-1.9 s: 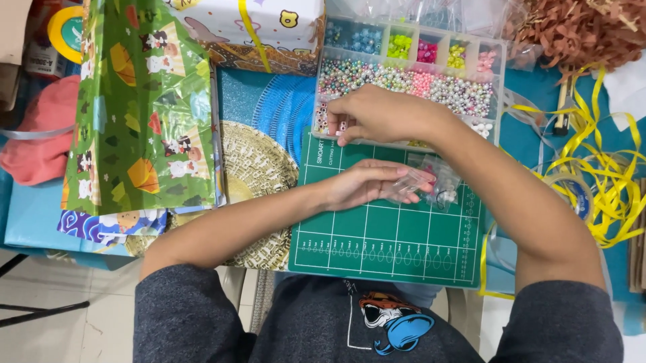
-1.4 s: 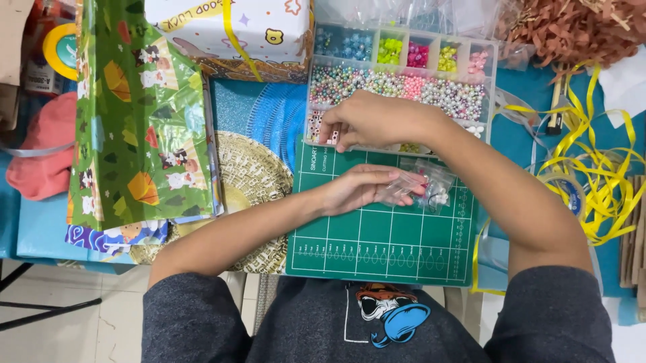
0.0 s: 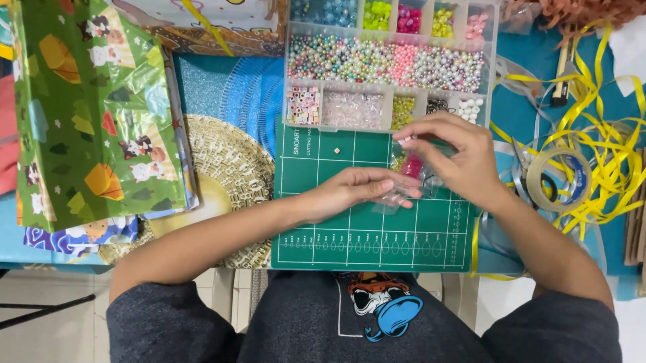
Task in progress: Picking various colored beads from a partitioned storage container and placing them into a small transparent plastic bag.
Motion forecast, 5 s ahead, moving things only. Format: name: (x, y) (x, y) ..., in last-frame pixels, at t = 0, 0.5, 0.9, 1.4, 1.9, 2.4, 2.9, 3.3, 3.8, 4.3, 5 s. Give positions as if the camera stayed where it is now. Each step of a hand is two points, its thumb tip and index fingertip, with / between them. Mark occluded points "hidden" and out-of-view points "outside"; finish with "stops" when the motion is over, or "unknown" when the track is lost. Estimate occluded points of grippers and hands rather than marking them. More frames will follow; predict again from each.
pinch of cube letter beads: (406, 139) (413, 167) (410, 172) (408, 177) (411, 170) (410, 168) (406, 171) (410, 168) (404, 172) (408, 171) (413, 169)
left hand: (395, 183)/(421, 184) (387, 180)/(413, 182) (387, 177)/(412, 180) stops
right hand: (401, 145)/(398, 136) (413, 168)/(408, 162) (412, 171)/(406, 168) (411, 174)/(402, 172) (412, 171)/(405, 164) (413, 169)/(405, 161) (407, 172)/(401, 163) (409, 169)/(400, 161) (410, 169)/(400, 162) (410, 169)/(396, 168) (412, 170)/(400, 142)

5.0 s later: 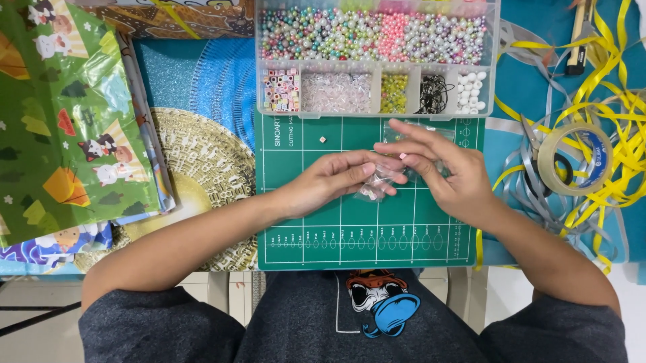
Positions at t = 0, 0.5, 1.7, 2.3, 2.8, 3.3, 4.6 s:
small transparent plastic bag: (378, 180) (378, 182) (374, 181) (377, 182) (378, 184) (378, 198) (378, 195)
small white cube bead: (322, 139) (322, 139) hidden (393, 163) hidden hidden hidden
left hand: (373, 167)/(400, 166) (375, 169)/(399, 166) (368, 165)/(396, 163) (371, 168)/(398, 166) (373, 168)/(403, 166) (374, 183)/(403, 180) (373, 181)/(402, 175)
right hand: (402, 158)/(387, 126) (398, 163)/(390, 116) (362, 146)/(351, 135) (396, 161)/(408, 141) (404, 138)/(399, 133) (274, 109)/(263, 82) (268, 136)/(276, 94)

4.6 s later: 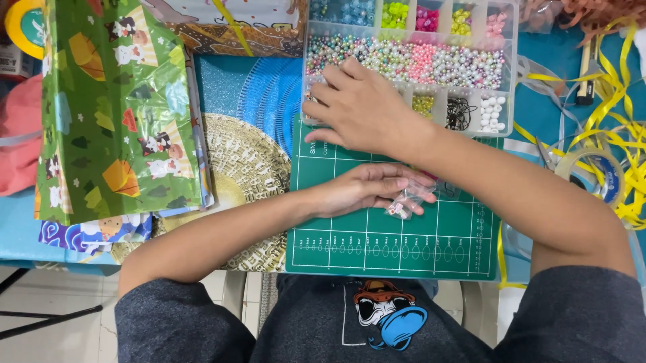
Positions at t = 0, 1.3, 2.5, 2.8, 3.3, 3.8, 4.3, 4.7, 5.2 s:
left hand: (406, 185)/(432, 182) (405, 184)/(430, 183) (407, 182)/(431, 182) (407, 182)/(431, 182) (407, 181)/(431, 181) (408, 181)/(432, 181) (408, 183)/(434, 183) (408, 178)/(433, 181) (406, 171)/(430, 178)
right hand: (307, 142)/(319, 105) (327, 135)/(326, 102) (333, 130)/(329, 118) (333, 129)/(328, 116) (333, 130)/(327, 118) (335, 140)/(331, 121) (330, 129)/(331, 121) (393, 135)/(391, 130) (426, 163)/(421, 162)

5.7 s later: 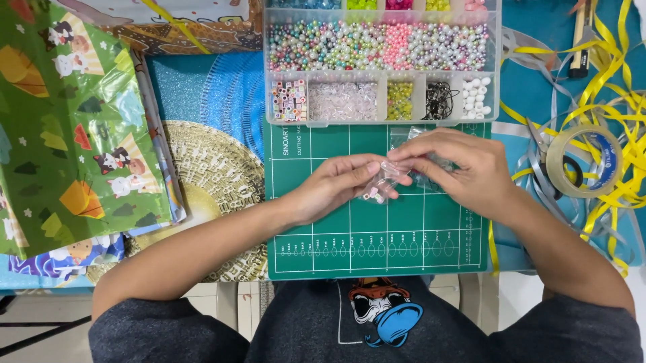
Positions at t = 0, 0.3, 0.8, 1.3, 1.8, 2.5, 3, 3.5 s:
small transparent plastic bag: (384, 184) (383, 184) (382, 184) (382, 184) (389, 198) stops
pinch of cube letter beads: (389, 162) (393, 164) (406, 154) hidden hidden hidden hidden hidden
left hand: (376, 165)/(403, 168) (375, 165)/(402, 168) (377, 167)/(406, 168) (379, 166)/(404, 169) (384, 182)/(413, 179) stops
right hand: (404, 159)/(394, 156) (402, 162)/(390, 152) (404, 155)/(382, 123) (401, 159)/(373, 126) (311, 109)/(291, 102) (283, 115)/(285, 110) (290, 111)/(298, 105) (286, 115)/(295, 114)

